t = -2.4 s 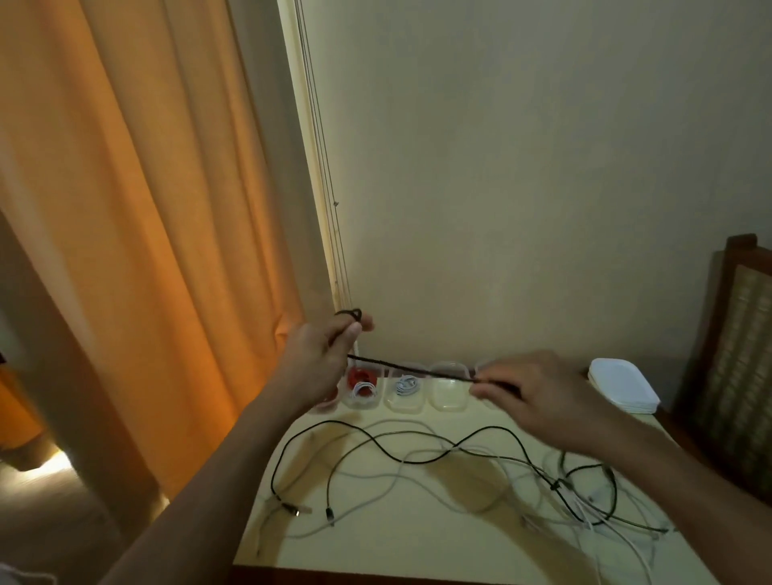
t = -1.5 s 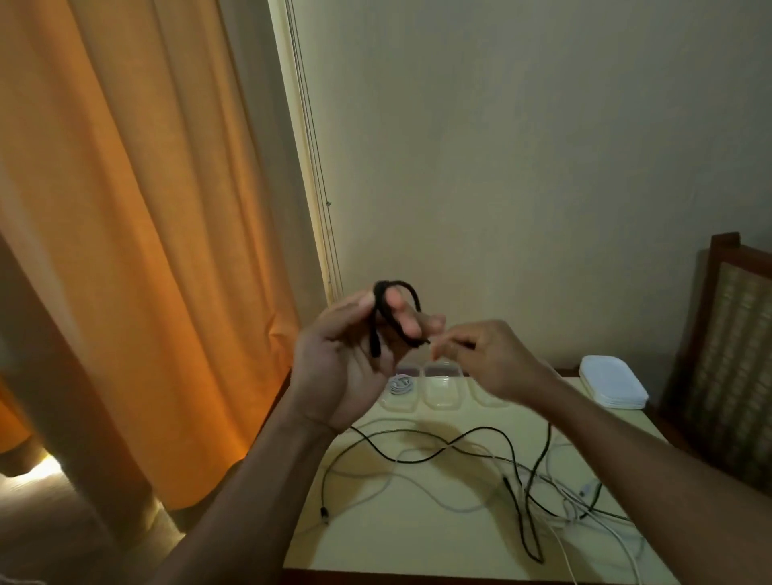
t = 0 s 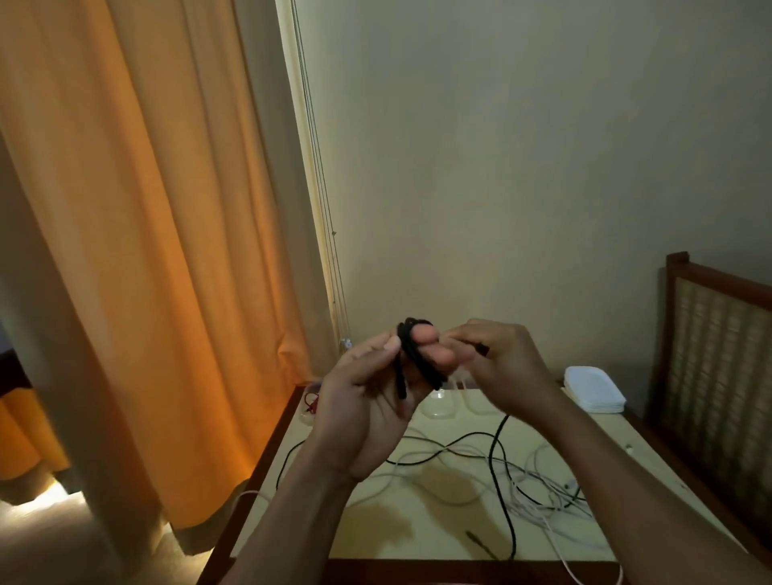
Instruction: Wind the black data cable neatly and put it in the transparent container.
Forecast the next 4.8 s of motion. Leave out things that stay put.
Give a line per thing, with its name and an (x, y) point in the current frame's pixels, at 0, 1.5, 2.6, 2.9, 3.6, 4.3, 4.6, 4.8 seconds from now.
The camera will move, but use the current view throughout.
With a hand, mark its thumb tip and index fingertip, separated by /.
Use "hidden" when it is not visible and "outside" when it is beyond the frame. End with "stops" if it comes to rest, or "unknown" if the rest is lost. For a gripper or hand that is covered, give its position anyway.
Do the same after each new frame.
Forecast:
thick black data cable: (416, 352) outside outside outside (445, 564) outside outside outside
left hand: (401, 341)/(437, 336) outside outside outside outside/(499, 537) outside outside outside
right hand: (446, 343)/(440, 347) (563, 492)/(555, 480) outside/(575, 559) (567, 525)/(540, 498) outside outside outside outside

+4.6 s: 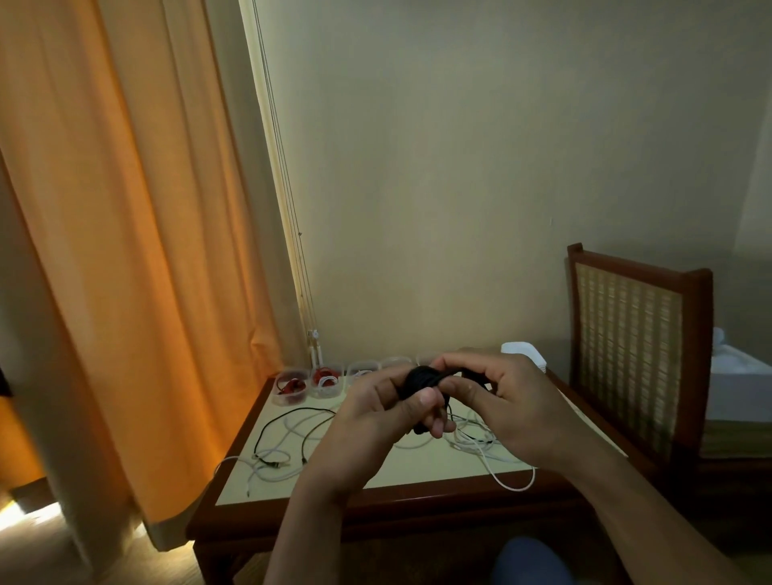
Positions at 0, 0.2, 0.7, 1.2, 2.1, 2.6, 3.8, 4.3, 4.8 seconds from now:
thick black data cable: (422, 385) (429, 374) (430, 401) (433, 400) (425, 379) (411, 374) (423, 374) (422, 364) (424, 359)
left hand: (433, 391)/(442, 392) (440, 374)/(446, 371) (417, 385)/(425, 365) (419, 383)/(431, 373) (409, 369)/(414, 356) (399, 357)/(418, 352) (406, 361)/(430, 370) (409, 353)/(427, 345) (411, 359)/(423, 352)
right hand: (438, 378)/(421, 374) (446, 371)/(433, 368) (460, 380)/(441, 369) (456, 356)/(455, 346) (419, 395)/(419, 369) (464, 354)/(449, 356) (457, 349)/(450, 347) (447, 358)/(424, 371) (429, 361)/(423, 355)

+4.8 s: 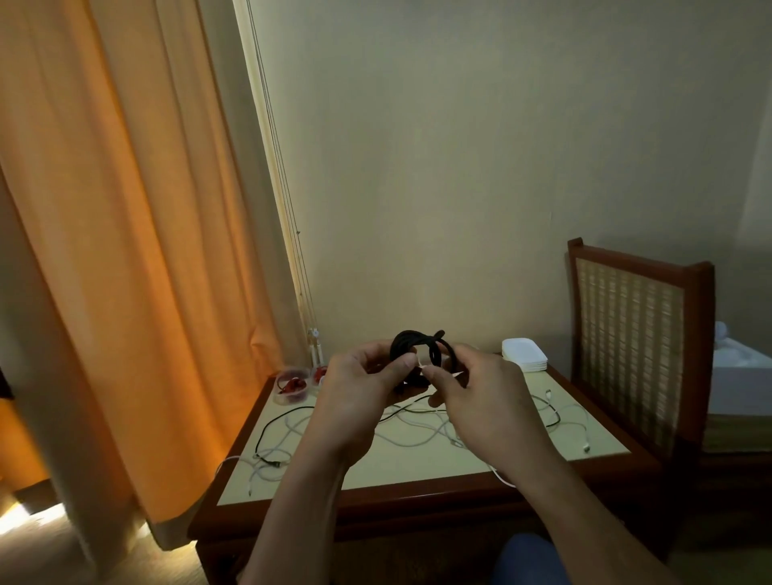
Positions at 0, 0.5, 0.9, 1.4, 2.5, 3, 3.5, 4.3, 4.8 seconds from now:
thick black data cable: (421, 357) (408, 353) (407, 364) (392, 395) (365, 362) (361, 385) (361, 377) stops
thin black data cable: (285, 411) (285, 411) (285, 411) (285, 411) (285, 411) (285, 411) (285, 411) (351, 365) (350, 319)
left hand: (408, 358)/(421, 350) (396, 359)/(406, 355) (397, 368)/(412, 362) (374, 394)/(376, 388) (355, 360)/(354, 360) (351, 373)/(352, 373) (348, 374)/(347, 372) (317, 409)/(322, 407) (328, 327)/(335, 327)
right hand: (426, 359)/(420, 353) (456, 348)/(443, 349) (442, 369)/(431, 354) (420, 394)/(413, 388) (374, 354)/(373, 355) (367, 379)/(368, 378) (369, 365)/(369, 360) (366, 404)/(359, 393) (358, 351)/(352, 355)

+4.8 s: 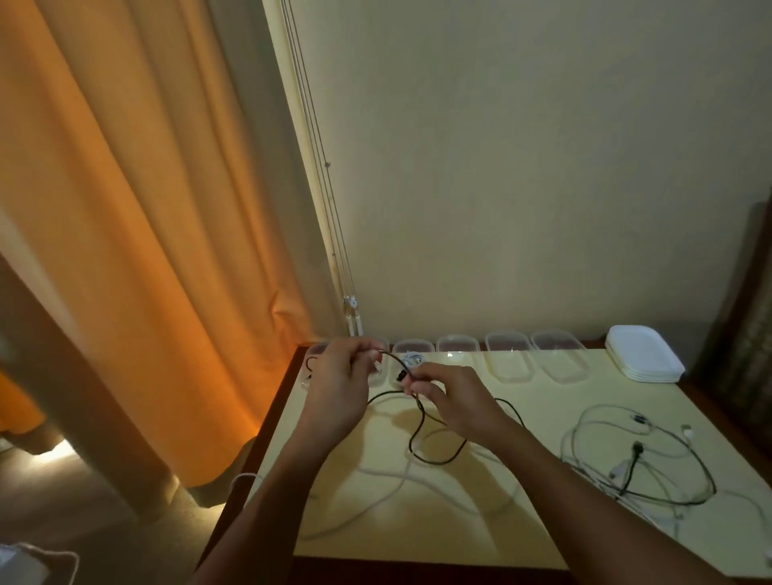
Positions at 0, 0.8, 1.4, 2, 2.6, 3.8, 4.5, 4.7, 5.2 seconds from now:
thin black data cable: (419, 416) (464, 213) (453, 264) (455, 96) (459, 269) (475, 266) (444, 343) (463, 315) (538, 228)
left hand: (371, 350)/(382, 350) (387, 259)/(397, 276) (350, 184)/(369, 195) (371, 247)/(384, 254) (439, 221)/(454, 254) (372, 301)/(374, 293) (440, 269)/(439, 280) (439, 228)/(458, 252) (458, 307)/(476, 338)
right hand: (416, 384)/(407, 390) (448, 220)/(442, 208) (463, 278)/(462, 288) (502, 82)/(498, 75) (466, 258)/(460, 250) (563, 216)/(555, 215) (495, 280)/(490, 274) (473, 278)/(458, 282) (565, 226)/(543, 232)

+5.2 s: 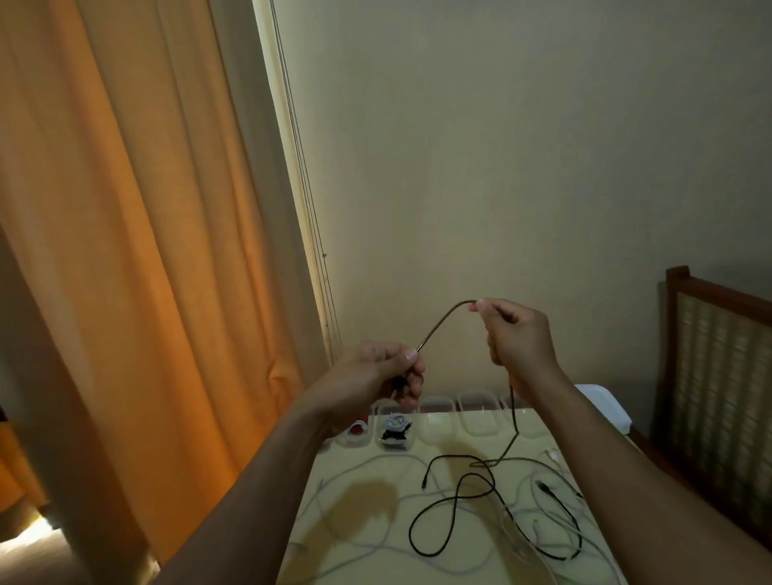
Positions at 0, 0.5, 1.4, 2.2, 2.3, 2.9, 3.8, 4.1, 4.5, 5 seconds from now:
thin black data cable: (464, 304) (448, 422) (477, 462) (457, 535) (461, 545) outside outside (455, 567) (464, 575) outside
left hand: (412, 355)/(423, 375) (417, 358)/(432, 325) (456, 506)/(486, 519) (436, 490)/(463, 462) (445, 502)/(476, 477) outside outside outside/(489, 556) (463, 571)/(500, 543) outside
right hand: (484, 303)/(471, 307) (459, 440)/(457, 448) (482, 419)/(477, 407) outside outside outside (506, 551)/(493, 542) outside outside outside

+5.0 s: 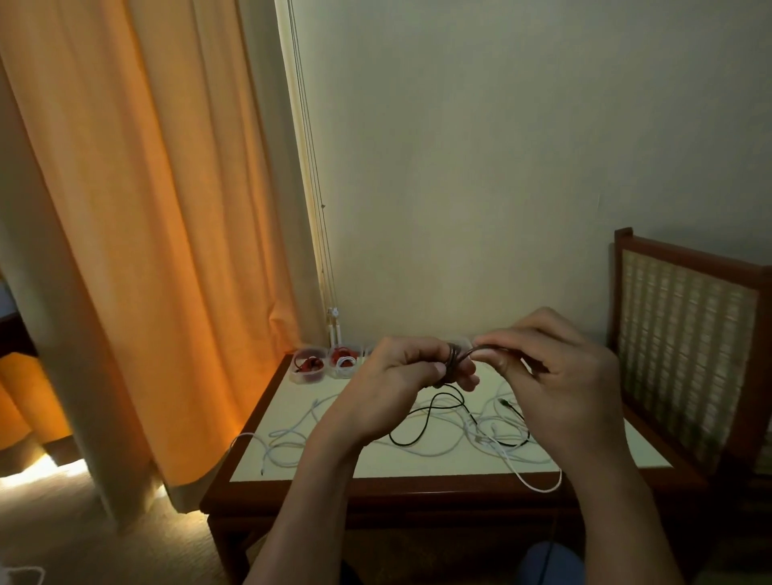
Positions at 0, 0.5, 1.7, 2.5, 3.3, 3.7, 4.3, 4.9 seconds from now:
thin black data cable: (452, 363) (454, 371) (451, 397) (413, 328) (455, 402) (418, 345) (438, 366) (443, 378)
left hand: (433, 367)/(464, 372) (442, 365)/(479, 367) (431, 337)/(472, 406) (378, 314)/(427, 299) (418, 333)/(489, 399) (380, 314)/(457, 320) (419, 328)/(427, 362) (428, 333)/(434, 389)
right hand: (480, 354)/(481, 339) (465, 349)/(453, 343) (473, 361)/(474, 352) (454, 401)/(448, 377) (463, 343)/(455, 338) (467, 378)/(452, 367) (483, 344)/(451, 360) (452, 389)/(448, 392)

